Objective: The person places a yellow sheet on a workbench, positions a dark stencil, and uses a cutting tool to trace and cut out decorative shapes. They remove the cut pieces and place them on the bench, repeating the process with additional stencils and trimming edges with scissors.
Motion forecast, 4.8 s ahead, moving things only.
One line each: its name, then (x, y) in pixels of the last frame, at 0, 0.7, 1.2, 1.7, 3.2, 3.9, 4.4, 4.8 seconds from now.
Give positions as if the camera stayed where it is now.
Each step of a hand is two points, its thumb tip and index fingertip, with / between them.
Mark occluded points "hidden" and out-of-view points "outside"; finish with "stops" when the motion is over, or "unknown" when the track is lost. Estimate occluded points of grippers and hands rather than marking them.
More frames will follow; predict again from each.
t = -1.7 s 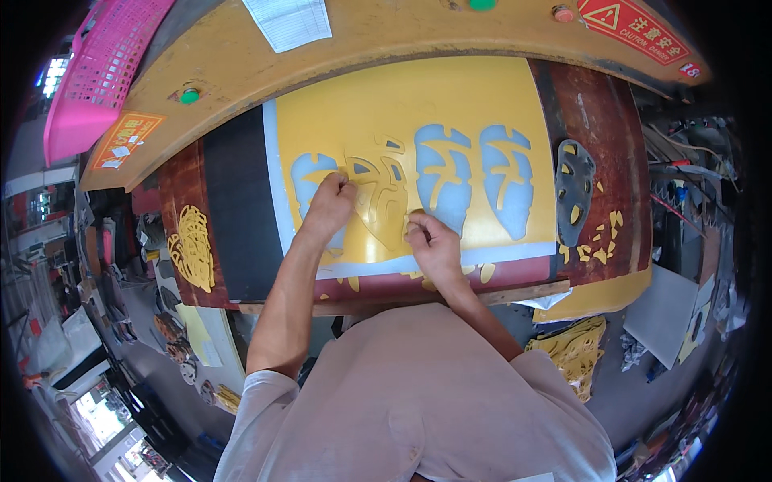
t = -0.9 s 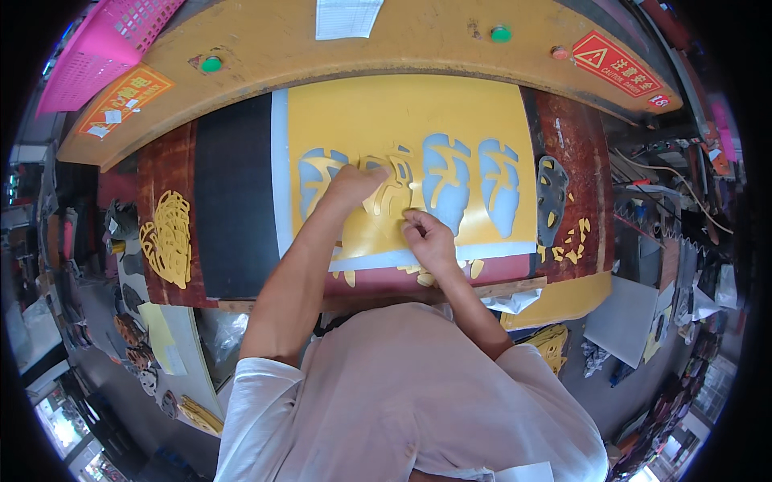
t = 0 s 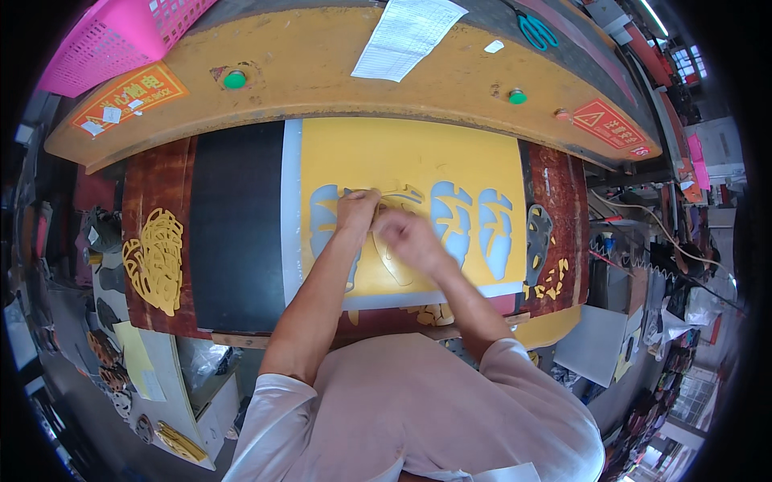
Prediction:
yellow openwork cut piece: (396, 241) (398, 227) (390, 238) (397, 232) (396, 233) (396, 231) (403, 224) (406, 224)
left hand: (379, 187)/(381, 194) (378, 187)/(371, 195) (405, 171)/(405, 151) (391, 155)/(398, 148) (369, 201)/(375, 205) (350, 183)/(358, 172) (362, 180)/(367, 166) (373, 188)/(368, 167)
right hand: (384, 229)/(383, 227) (384, 187)/(396, 191) (384, 197)/(389, 200) (387, 190)/(404, 197) (393, 194)/(398, 193) (379, 198)/(388, 200) (395, 190)/(399, 196) (397, 190)/(402, 196)

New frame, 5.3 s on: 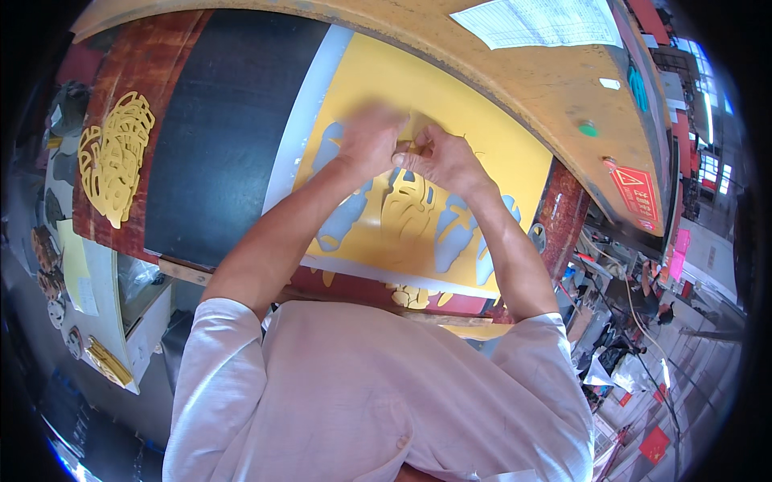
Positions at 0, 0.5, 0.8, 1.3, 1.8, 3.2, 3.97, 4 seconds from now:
left hand: (402, 141)/(400, 119) (404, 136)/(411, 124) (397, 142)/(408, 130) (384, 139)/(401, 132) (382, 143)/(401, 131) (379, 184)/(374, 186) (407, 189)/(400, 192) (405, 188)/(400, 190)
right hand: (408, 156)/(421, 150) (428, 159)/(432, 144) (423, 156)/(417, 141) (416, 131)/(410, 131) (409, 145)/(413, 148) (386, 215)/(389, 203) (397, 236)/(407, 227) (395, 242)/(405, 233)

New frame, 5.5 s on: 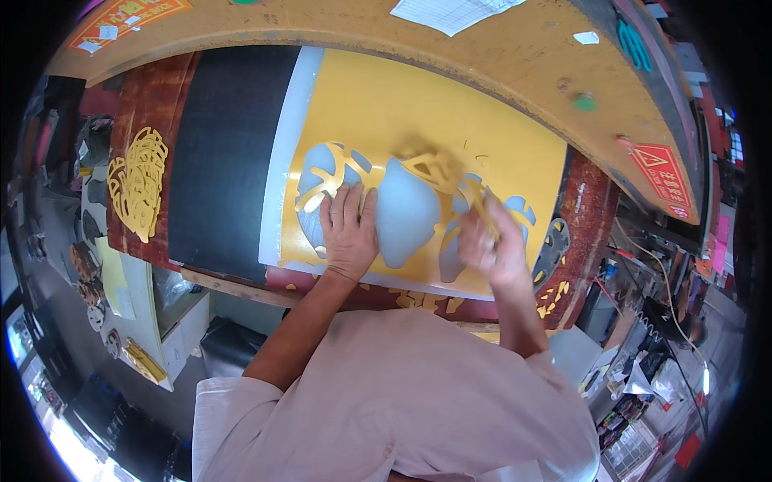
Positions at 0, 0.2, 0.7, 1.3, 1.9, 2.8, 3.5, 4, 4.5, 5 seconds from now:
yellow openwork cut piece: (452, 183) (425, 232) (388, 215) (410, 220) (401, 219) (436, 204) (428, 212) (443, 221) (423, 223) (424, 226)
teal-handled scissors: (631, 41) (631, 41) (631, 41) (631, 41) (618, 12) (458, 160) (447, 167) (443, 159) (441, 165) (440, 166)
left hand: (365, 217)/(370, 190) (367, 213)/(368, 191) (401, 160)/(393, 170) (408, 166)/(393, 182) (395, 171)/(398, 170) (399, 155)/(399, 157) (400, 171)/(414, 178) (412, 169)/(422, 173) (414, 180)/(421, 184) (417, 182)/(425, 190)
right hand: (493, 194)/(480, 221) (438, 267)/(431, 280) (408, 260)/(415, 271) (376, 127)/(392, 128) (622, 47)/(620, 32) (463, 187)/(451, 159) (461, 188)/(450, 182) (458, 170)/(446, 170) (458, 176)/(436, 170) (451, 179)/(429, 169)

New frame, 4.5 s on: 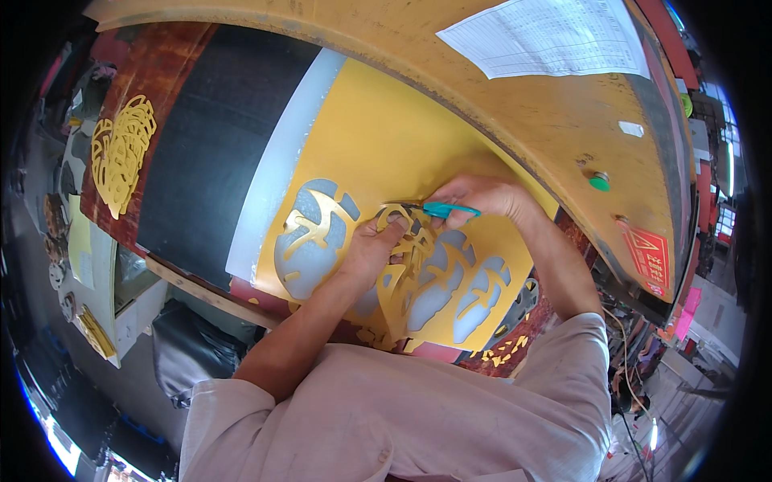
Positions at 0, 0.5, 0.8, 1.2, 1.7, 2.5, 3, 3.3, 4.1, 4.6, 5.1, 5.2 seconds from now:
yellow openwork cut piece: (404, 265) (404, 268) (403, 267) (403, 267) (403, 268) (410, 262) (414, 263) (405, 266) (410, 281) (362, 239) (370, 264) (362, 261)
teal-handled scissors: (434, 208) (434, 210) (434, 211) (431, 209) (427, 209) (429, 206) (438, 200) (473, 211) (461, 259) (457, 280) (425, 320) (425, 320)
left hand: (404, 220)/(410, 224) (407, 221)/(412, 230) (407, 223)/(412, 233) (409, 224)/(413, 233) (411, 226)/(414, 233) (407, 223)/(414, 229) (409, 222)/(414, 225) (411, 224)/(415, 225) (412, 279)/(421, 267) (287, 220)/(317, 199) (310, 250)/(338, 241) (310, 236)/(336, 228)
right hand: (451, 227)/(428, 213) (444, 229)/(421, 210) (449, 227)/(424, 213) (446, 223)/(420, 205) (441, 221)/(414, 208) (441, 217)/(418, 208) (457, 208)/(430, 199) (479, 235)/(455, 201) (458, 265)/(449, 262) (446, 296)/(469, 280) (418, 293)/(403, 292) (358, 293)/(360, 295)

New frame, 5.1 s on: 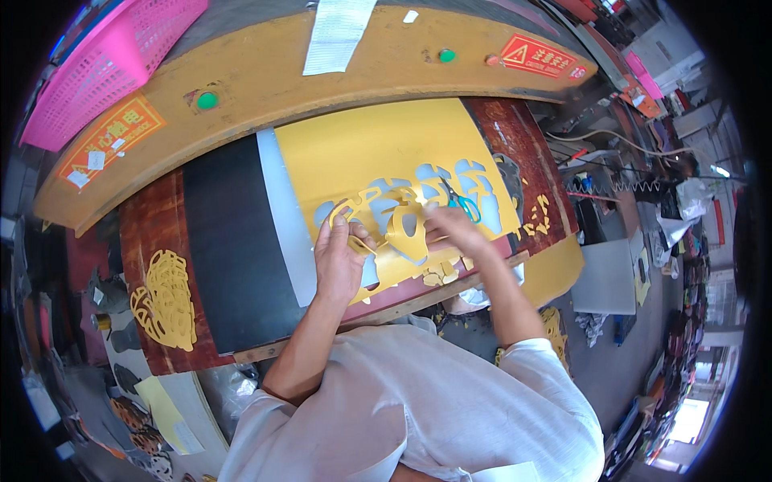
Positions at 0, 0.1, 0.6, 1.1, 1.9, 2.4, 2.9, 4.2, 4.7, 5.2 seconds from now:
yellow openwork cut piece: (386, 223) (380, 227) (362, 263) (363, 250) (160, 249) (173, 297) hidden hidden hidden hidden
teal-handled scissors: (461, 202) (461, 202) (461, 202) (461, 202) (461, 202) (461, 202) (460, 219) (594, 166) outside hidden
left hand: (336, 217)/(348, 205) (331, 215)/(343, 205) (360, 247)/(364, 251) (361, 245)/(370, 247) (143, 280)/(146, 274) (228, 328)/(216, 319) (400, 246)/(401, 231) (510, 240)/(514, 215) (321, 334)/(307, 327) (303, 300)/(287, 307)
right hand: (426, 208)/(422, 224) (394, 243)/(399, 248) (384, 299)/(375, 291) (363, 235)/(364, 239) (411, 239)/(415, 248) (467, 235)/(479, 221) (448, 244)/(455, 216) (567, 177)/(555, 166) (478, 6)/(483, 12) (506, 235)/(511, 232)

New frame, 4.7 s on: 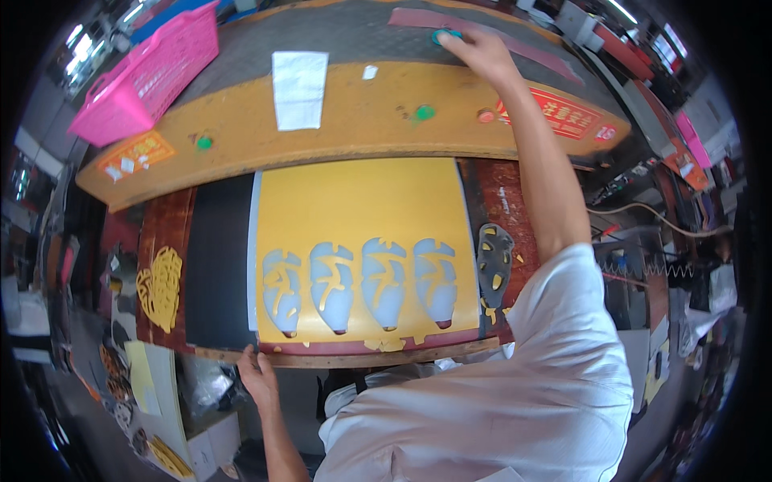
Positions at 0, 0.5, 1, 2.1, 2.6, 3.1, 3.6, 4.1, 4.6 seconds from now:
large yellow sheet: (365, 243) (365, 242) (360, 277) (359, 261) (364, 263) (369, 257) (346, 255) stops
teal-handled scissors: (444, 36) hidden hidden hidden hidden hidden hidden (380, 48) hidden
dark metal stencil die: (493, 264) (493, 264) (493, 264) (494, 265) (493, 263) (527, 257) (520, 275) (268, 254) (265, 255)
left hand: (261, 355)/(253, 345) (260, 323)/(250, 324) (262, 382)/(262, 379) (254, 330)/(254, 338) (254, 360)/(256, 370) (251, 358)/(254, 368) (251, 329)/(244, 323) (269, 321)/(256, 301) (256, 341)/(254, 331)
right hand: (445, 49)/(463, 55) (476, 309)/(486, 306) (486, 371)/(486, 375) (486, 257)/(514, 240) (488, 257)/(512, 241) (532, 246)/(533, 236) (548, 275)/(530, 260) (277, 279)/(290, 253) (273, 285)/(281, 261)

